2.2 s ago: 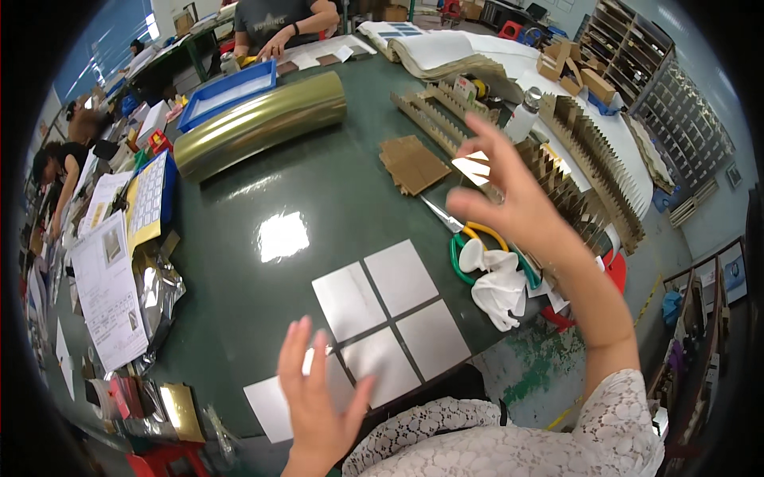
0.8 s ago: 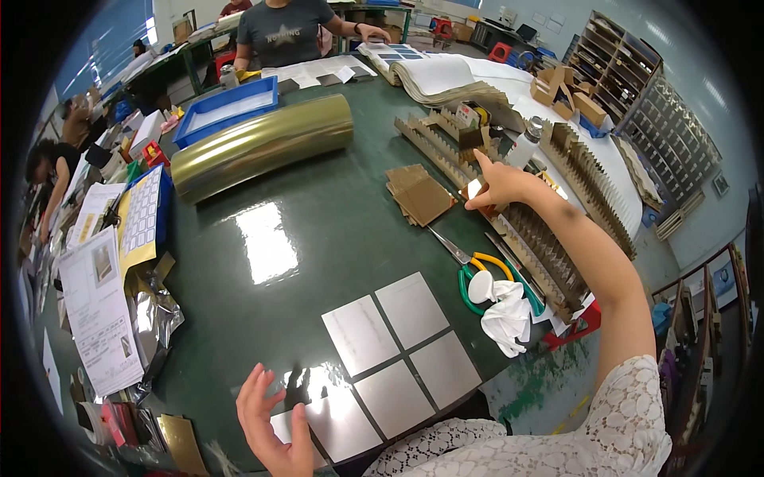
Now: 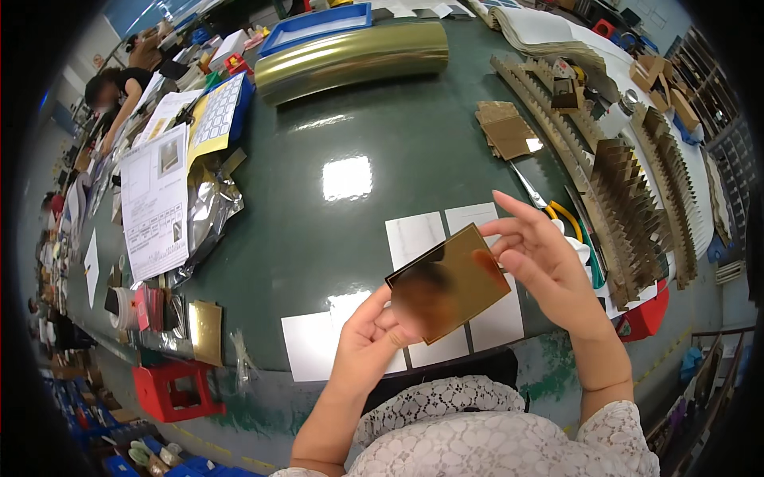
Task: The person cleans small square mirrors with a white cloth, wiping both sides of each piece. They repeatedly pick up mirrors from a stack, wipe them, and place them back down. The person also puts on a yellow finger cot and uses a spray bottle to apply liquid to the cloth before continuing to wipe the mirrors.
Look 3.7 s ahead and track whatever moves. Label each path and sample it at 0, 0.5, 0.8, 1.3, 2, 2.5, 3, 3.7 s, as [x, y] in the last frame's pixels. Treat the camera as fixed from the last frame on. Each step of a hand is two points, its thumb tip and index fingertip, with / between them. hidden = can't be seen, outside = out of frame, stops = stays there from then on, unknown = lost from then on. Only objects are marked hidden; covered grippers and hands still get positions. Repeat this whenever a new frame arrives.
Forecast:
gold square mirror: [448, 284] [444, 288] [438, 281] [431, 284] [480, 319] [491, 315] [493, 307] [493, 307]
left hand: [413, 325]/[407, 276] [404, 322]/[405, 275] [396, 315]/[396, 270] [391, 320]/[387, 272] [450, 343]/[447, 304] [461, 334]/[454, 300] [418, 315]/[419, 296] [132, 287]/[125, 289]
right hand: [504, 256]/[498, 198] [512, 263]/[498, 224] [507, 270]/[494, 230] [502, 275]/[488, 241] [567, 289]/[575, 288] [555, 296]/[563, 293] [562, 281]/[564, 277] [547, 231]/[548, 215]

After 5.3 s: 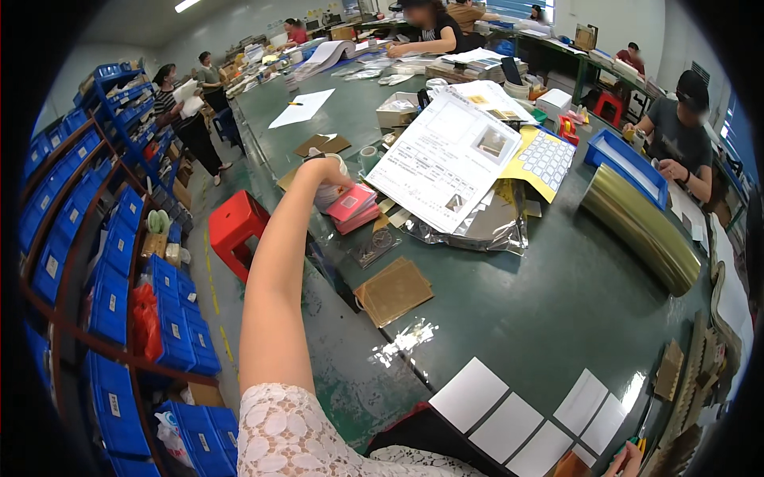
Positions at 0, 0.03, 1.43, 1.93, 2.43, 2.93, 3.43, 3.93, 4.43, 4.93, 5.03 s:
left hand: [350, 188]/[330, 173] [350, 188]/[329, 172] [353, 184]/[330, 176] [356, 175]/[334, 174] [357, 153]/[340, 174] [331, 124]/[341, 136] [590, 407]/[585, 431] [585, 426]/[582, 447] [579, 431]/[584, 446] [571, 445]/[572, 452] [570, 449]/[568, 455]
right hand: [623, 450]/[627, 444] [623, 451]/[626, 444] [619, 454]/[624, 446] [620, 454]/[623, 447] [619, 454]/[622, 447] [618, 454]/[621, 447] [555, 452]/[572, 434] [568, 459]/[582, 448] [565, 459]/[587, 447] [570, 463]/[580, 453] [573, 463]/[579, 456]

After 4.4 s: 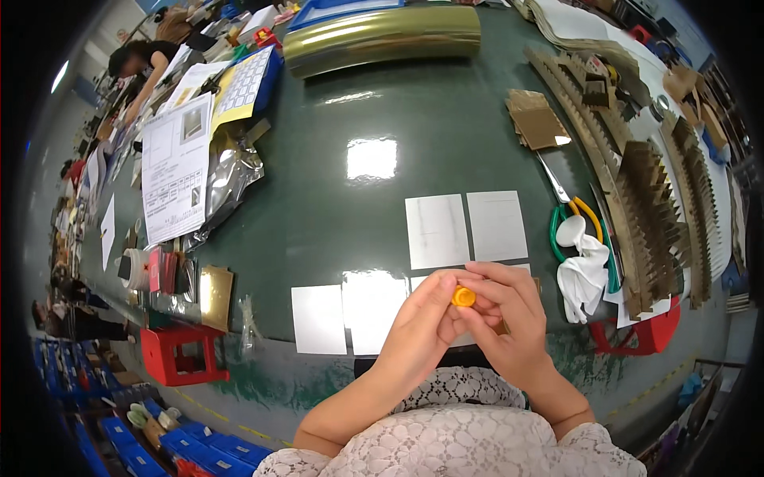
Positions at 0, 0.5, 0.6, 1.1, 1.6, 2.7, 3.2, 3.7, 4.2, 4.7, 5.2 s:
yellow finger cot: [464, 296] [469, 301] [475, 299] [469, 314] [458, 343] [495, 325] [499, 345] [494, 347] [472, 327] [449, 351] [414, 389]
left hand: [442, 272]/[478, 277] [448, 293]/[467, 294] [452, 297]/[466, 301] [454, 302]/[462, 335] [456, 310]/[459, 338] [487, 345]/[502, 321] [479, 334]/[493, 322] [481, 336]/[485, 329] [455, 354]/[465, 319] [447, 366]/[462, 333] [426, 350]/[436, 354]
right hand: [462, 308]/[470, 282] [474, 308]/[472, 292] [481, 304]/[479, 292] [474, 321]/[476, 314] [462, 347]/[464, 339] [516, 313]/[475, 330] [500, 315]/[464, 302] [489, 333]/[472, 355] [500, 310]/[451, 337] [470, 340]/[434, 382] [442, 367]/[453, 440]

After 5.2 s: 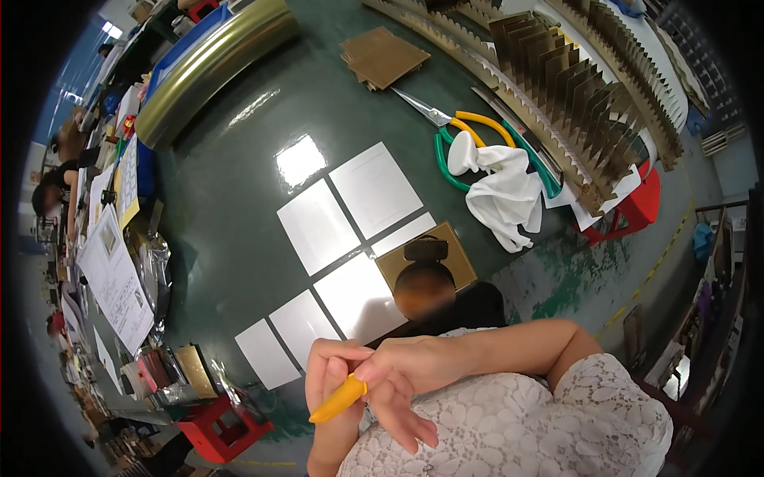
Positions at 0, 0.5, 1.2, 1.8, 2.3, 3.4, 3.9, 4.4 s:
yellow finger cot: hidden hidden [352, 333] [372, 346] hidden [352, 363] hidden hidden
left hand: [329, 359]/[359, 352] [339, 367]/[363, 361] [347, 333]/[342, 290] [355, 344]/[387, 347] [388, 339]/[421, 325] [374, 381]/[370, 336] [130, 364]/[129, 367] [154, 365]/[148, 366]
right hand: [359, 369]/[407, 437] [362, 396]/[381, 437] [393, 327]/[365, 291] [384, 354]/[359, 327] [415, 352]/[390, 325] [383, 401]/[350, 359] [386, 192]/[356, 149] [343, 212]/[315, 203]

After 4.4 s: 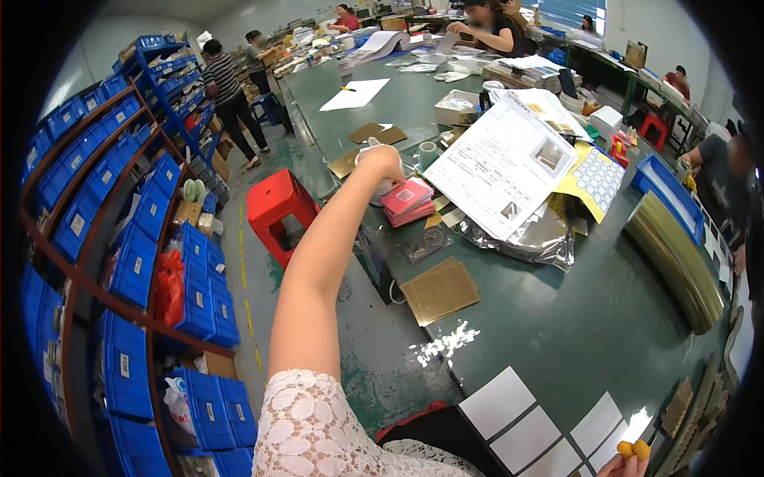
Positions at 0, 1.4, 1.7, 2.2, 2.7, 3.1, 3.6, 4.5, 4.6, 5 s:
yellow finger cot: hidden hidden hidden [574, 423] outside outside hidden hidden hidden hidden
left hand: [397, 185]/[387, 171] [396, 177]/[393, 164] [400, 155]/[399, 152] [570, 418]/[580, 407] outside/[583, 469] outside outside/[557, 473] [549, 455]/[543, 448] [542, 467]/[540, 452] [554, 462]/[556, 455]
right hand: [631, 465]/[633, 445] [616, 462]/[620, 442] [612, 463]/[616, 446] [588, 467]/[589, 445] outside outside outside outside [551, 473]/[570, 476] [558, 471]/[573, 473]

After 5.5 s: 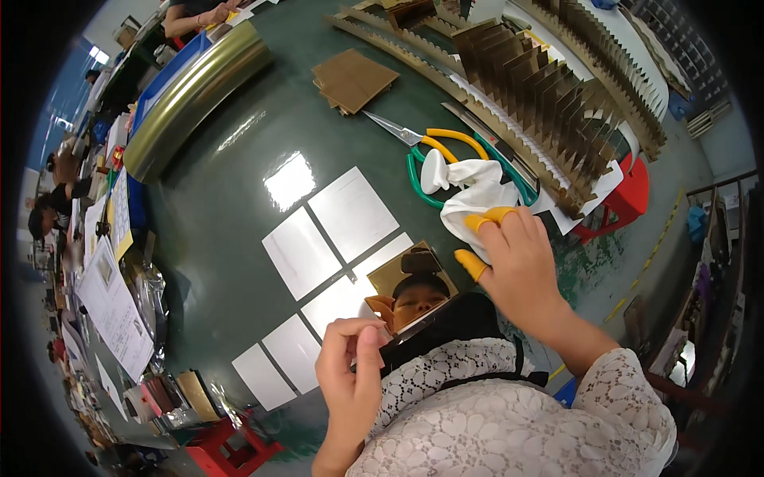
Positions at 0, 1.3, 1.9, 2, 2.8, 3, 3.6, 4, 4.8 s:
white cloth: [475, 209] [542, 265] [576, 255] [587, 260] [588, 278] [608, 273] [606, 273] [567, 295] [559, 310]
left hand: [368, 328]/[376, 327] [542, 290]/[547, 258] [442, 294]/[435, 274] [488, 311]/[488, 289] [549, 293]/[547, 260] [548, 287]/[544, 280] [551, 301]/[551, 296] [551, 281]/[545, 277] [554, 291]/[546, 287]
right hand: [468, 253]/[480, 230] [568, 269]/[563, 269] [592, 267]/[592, 266] [592, 255]/[593, 258] [624, 269]/[620, 274] [643, 255]/[636, 256] [655, 238]/[645, 221] [629, 249]/[630, 240] [575, 316]/[562, 293]

